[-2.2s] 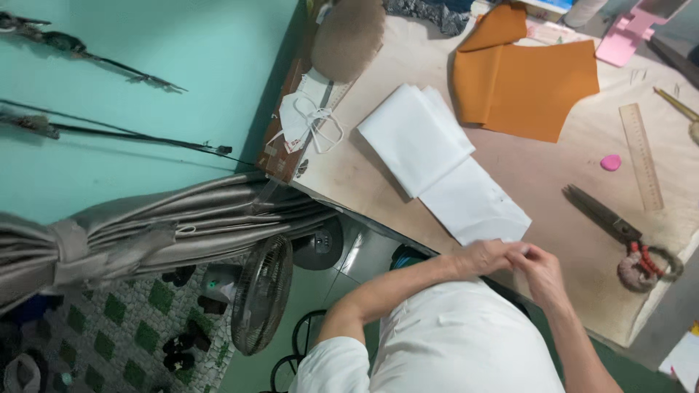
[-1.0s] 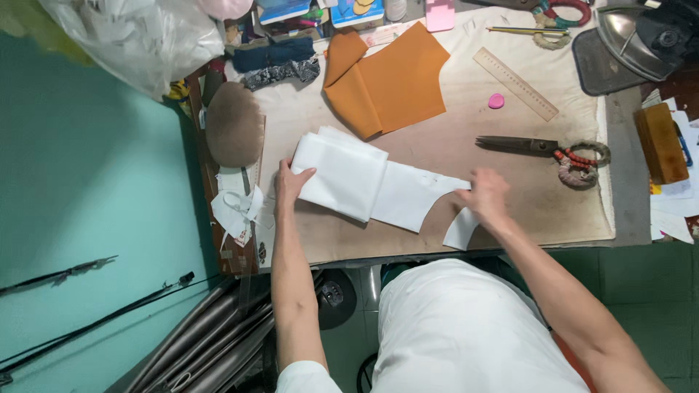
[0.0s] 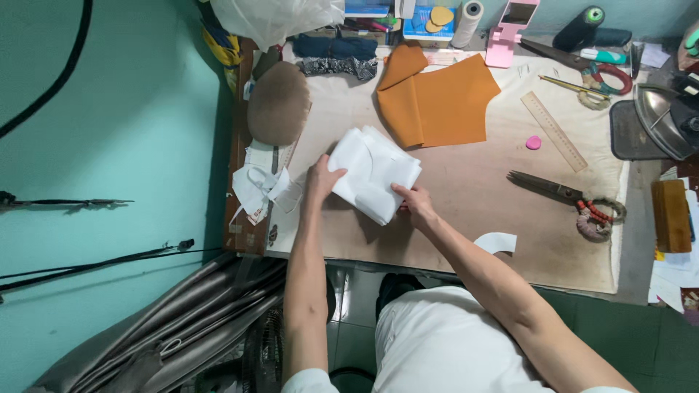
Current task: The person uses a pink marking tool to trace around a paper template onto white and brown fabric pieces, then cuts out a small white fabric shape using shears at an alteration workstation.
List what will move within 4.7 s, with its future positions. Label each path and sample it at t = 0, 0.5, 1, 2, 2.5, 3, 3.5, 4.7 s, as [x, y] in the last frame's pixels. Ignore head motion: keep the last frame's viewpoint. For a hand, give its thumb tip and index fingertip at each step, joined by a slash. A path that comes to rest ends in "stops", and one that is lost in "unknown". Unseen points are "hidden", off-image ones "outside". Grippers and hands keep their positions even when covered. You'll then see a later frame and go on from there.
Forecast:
folded white fabric sheet: [374, 175] [397, 228] [408, 331] hidden hidden hidden hidden hidden
curved white fabric piece: [497, 241] [497, 241] [497, 241] [497, 241] [497, 241] [451, 210] [455, 225] [459, 218]
left hand: [345, 170]/[332, 164] [413, 269]/[408, 254] [350, 307]/[355, 314] [360, 251]/[360, 250] [367, 287]/[370, 291] [448, 235]/[435, 221] [444, 228]/[441, 221] [465, 217]/[465, 216]
right hand: [390, 184]/[400, 189] [406, 236]/[405, 228] [417, 331]/[419, 315] [400, 269]/[392, 255] [401, 306]/[394, 305] [472, 210]/[480, 191] [482, 235]/[483, 233] [491, 224]/[487, 234]

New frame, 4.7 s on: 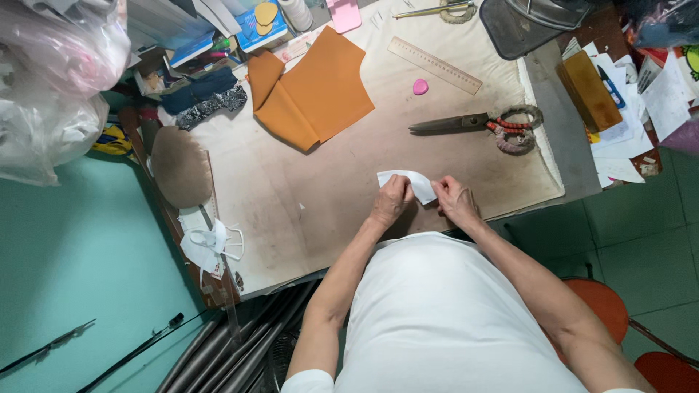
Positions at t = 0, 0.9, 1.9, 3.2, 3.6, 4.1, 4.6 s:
curved white fabric piece: [411, 182] [377, 183] [373, 185] [331, 189] [325, 187] [347, 195] [419, 197]
left hand: [408, 184]/[407, 184] [357, 195]/[348, 186] [357, 198]/[351, 199] [244, 197]/[242, 191] [257, 201]/[249, 194] [345, 193]/[346, 193] [421, 190]/[423, 188]
right hand: [432, 183]/[436, 192] [404, 190]/[404, 183] [398, 190]/[399, 187] [358, 179]/[372, 167] [339, 187]/[343, 172] [390, 193]/[390, 188] [433, 181]/[424, 182]

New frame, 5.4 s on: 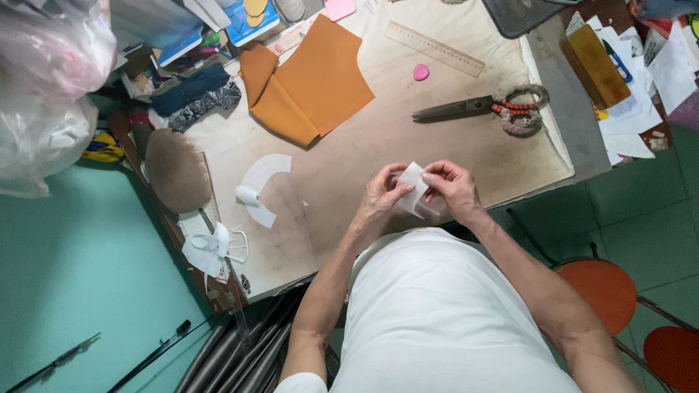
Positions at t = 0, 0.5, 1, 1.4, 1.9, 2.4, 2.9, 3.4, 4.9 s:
large shears with red wrapped handles: [488, 107] [488, 107] [488, 107] [488, 107] [488, 107] [488, 107] [488, 107] [488, 107] [492, 167]
curved white fabric piece: [412, 187] [419, 166] [418, 167] [422, 162] [426, 161] [417, 169] [427, 163] [411, 165] [401, 164]
left hand: [413, 188]/[407, 169] [405, 184]/[400, 171] [402, 188]/[398, 177] [408, 174]/[410, 167] [420, 161]/[418, 149] [432, 161]/[430, 142] [433, 172]/[430, 165] [392, 155]/[390, 140] [422, 180]/[399, 165]
right hand: [424, 177]/[425, 173] [438, 152]/[442, 154] [439, 155]/[445, 152] [438, 155]/[445, 152] [439, 158]/[446, 154] [437, 159]/[437, 156] [436, 151]/[439, 149] [442, 171]/[446, 163] [507, 182]/[512, 194]

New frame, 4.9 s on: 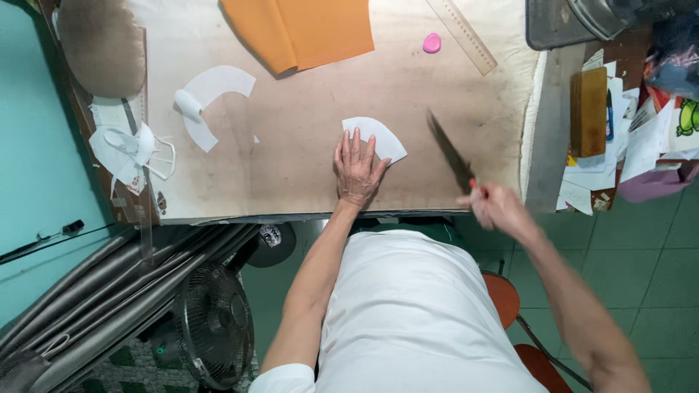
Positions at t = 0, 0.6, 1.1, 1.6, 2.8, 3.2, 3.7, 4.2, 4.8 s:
large shears with red wrapped handles: [464, 175] [432, 209] [428, 211] [428, 206] [431, 193] [433, 184] [432, 172] [431, 159] [441, 144]
curved white fabric piece: [377, 135] [374, 137] [375, 137] [374, 137] [369, 136] [368, 136] [367, 136] stops
left hand: [391, 160]/[375, 136] [389, 160]/[371, 137] [389, 160]/[371, 136] [389, 160]/[371, 135] [388, 159]/[368, 134] [388, 159]/[363, 134] [387, 159]/[358, 133] stops
right hand: [470, 194]/[470, 208] [440, 223]/[441, 229] [435, 227]/[435, 242] [435, 224]/[434, 239] [444, 210]/[440, 221] [442, 199]/[439, 207] [441, 187]/[441, 197] [440, 170]/[443, 183] [452, 156]/[457, 165]

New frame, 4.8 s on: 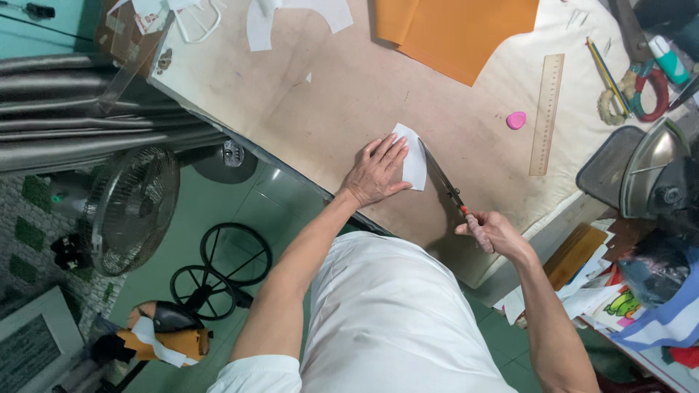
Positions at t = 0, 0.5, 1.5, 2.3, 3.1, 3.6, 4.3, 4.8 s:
large shears with red wrapped handles: [457, 199] [459, 197] [465, 184] [465, 169] [465, 165] [463, 217] [476, 221] [452, 191]
thin white fabric strip: hidden hidden [416, 146] [416, 146] [416, 146] [422, 160] outside hidden
left hand: [413, 184]/[409, 148] [414, 185]/[411, 148] [413, 185]/[409, 147] [412, 185]/[408, 146] [412, 182]/[408, 145] [404, 132]/[414, 128] outside [315, 15]/[317, 12]
right hand: [461, 217]/[459, 227] [461, 216]/[459, 229] [473, 208]/[477, 216] [480, 200]/[488, 203] [478, 179]/[484, 194] [457, 233]/[456, 235] [456, 244]/[459, 241] [426, 216]/[438, 207]

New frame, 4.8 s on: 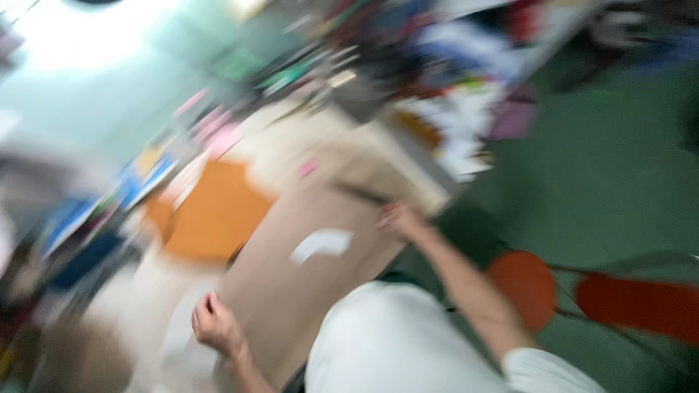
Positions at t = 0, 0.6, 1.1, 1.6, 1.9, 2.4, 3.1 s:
large shears with red wrapped handles: [369, 196] [388, 209] [406, 198] [404, 215] [393, 230] [386, 231] [384, 227]
curved white fabric piece: [321, 243] [353, 229] [348, 218] [329, 199] [313, 195] [306, 198] [308, 199]
left hand: [214, 296]/[213, 294] [342, 229]/[342, 222] [348, 225]/[346, 209] [336, 200]/[329, 195] [314, 190]/[312, 187] [309, 193]/[307, 191] [312, 195]/[308, 193]
right hand: [387, 219]/[382, 208] [404, 218]/[400, 219] [423, 222]/[423, 216] [423, 230]/[426, 251] [425, 243]/[432, 263] [416, 250]/[427, 264] [412, 245]/[427, 258]

